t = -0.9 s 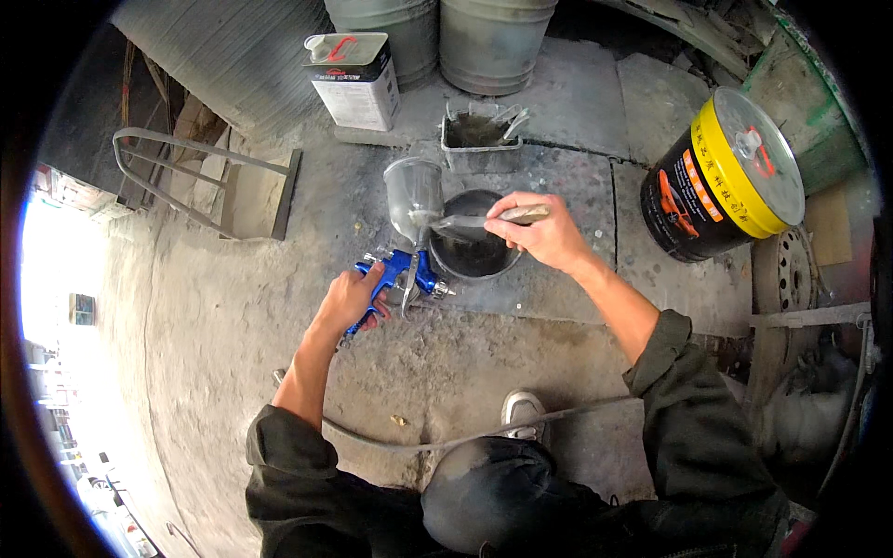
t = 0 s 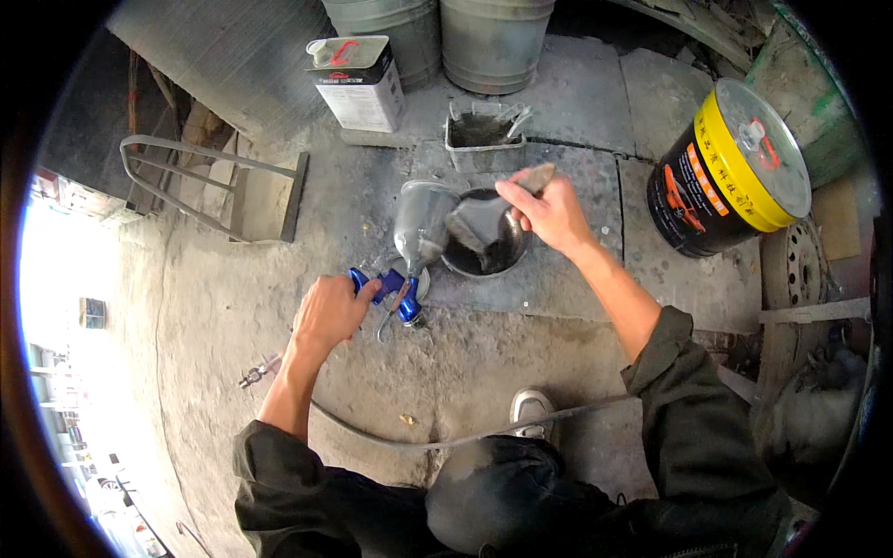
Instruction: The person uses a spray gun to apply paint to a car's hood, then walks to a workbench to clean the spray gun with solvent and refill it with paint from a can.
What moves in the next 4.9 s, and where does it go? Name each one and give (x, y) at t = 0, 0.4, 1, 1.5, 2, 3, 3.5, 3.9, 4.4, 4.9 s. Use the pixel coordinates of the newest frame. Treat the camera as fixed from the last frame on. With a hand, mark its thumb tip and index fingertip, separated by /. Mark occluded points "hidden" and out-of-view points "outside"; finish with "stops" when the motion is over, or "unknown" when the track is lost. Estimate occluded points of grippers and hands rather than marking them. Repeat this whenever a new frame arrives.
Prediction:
blue spray gun with metal cup: (402, 285) (412, 282) (405, 296) (411, 294) (394, 287) (374, 249) (388, 253) (403, 234) (421, 238) (414, 233)
flat paint brush: (500, 206) (483, 171) (512, 220) (492, 174) (508, 229) (521, 224) (524, 215) (508, 230) (508, 212) (520, 221)
left hand: (380, 283)/(354, 308) (387, 285)/(354, 302) (367, 292)/(347, 328) (377, 292)/(354, 332) (360, 291)/(351, 334) (359, 289)/(369, 317) (377, 287)/(388, 314) (391, 248)/(401, 292) (410, 252)/(407, 289) (408, 252)/(404, 285)
right hand: (497, 190)/(503, 202) (477, 161)/(485, 175) (508, 209)/(514, 216) (498, 157)/(501, 172) (503, 221)/(508, 225) (521, 217)/(524, 228) (542, 200)/(537, 209) (513, 224)/(518, 225) (527, 188)/(524, 200) (523, 213)/(528, 221)

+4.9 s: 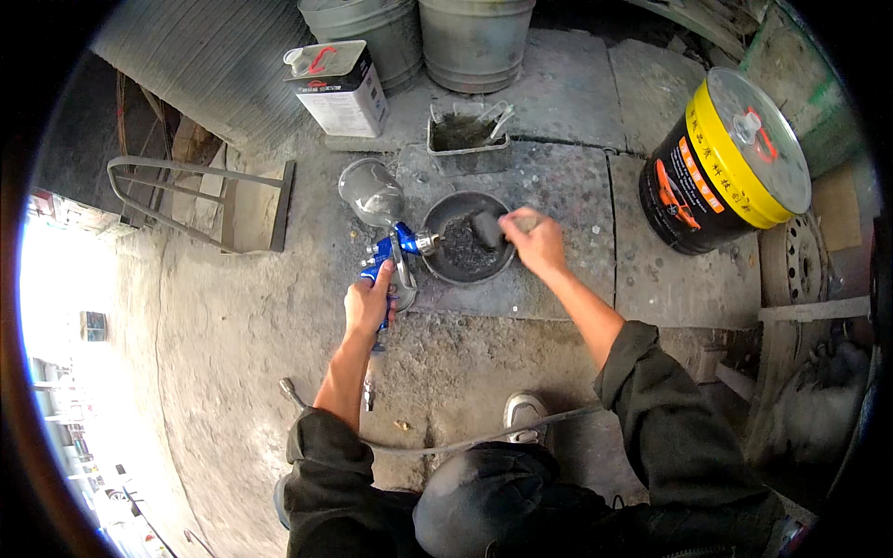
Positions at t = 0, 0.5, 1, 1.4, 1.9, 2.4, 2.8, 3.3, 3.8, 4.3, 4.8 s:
blue spray gun with metal cup: (395, 243) (410, 247) (403, 238) (400, 238) (418, 276) (433, 298) (431, 298) (433, 306) (384, 265) (383, 250) (398, 269)
flat paint brush: (502, 226) (486, 215) (493, 221) (478, 231) (482, 223) (450, 209) (486, 215) (467, 170) (504, 208) (517, 227) (490, 219)
left hand: (390, 263)/(388, 296) (412, 272)/(402, 291) (400, 268)/(392, 280) (412, 270)/(405, 279) (373, 308)/(381, 285) (389, 309)/(405, 290) (382, 306)/(398, 292) (388, 306)/(399, 297) (367, 302)/(359, 302) (365, 263)/(384, 284) (379, 296)/(387, 310)
right hand: (505, 218)/(510, 225) (502, 193)/(501, 206) (503, 207)/(502, 223) (500, 212)/(500, 222) (484, 215)/(491, 216) (443, 178)/(459, 198) (473, 195)/(492, 206) (456, 172)/(477, 182) (501, 208)/(511, 214) (500, 226)/(504, 233) (490, 210)/(496, 219)

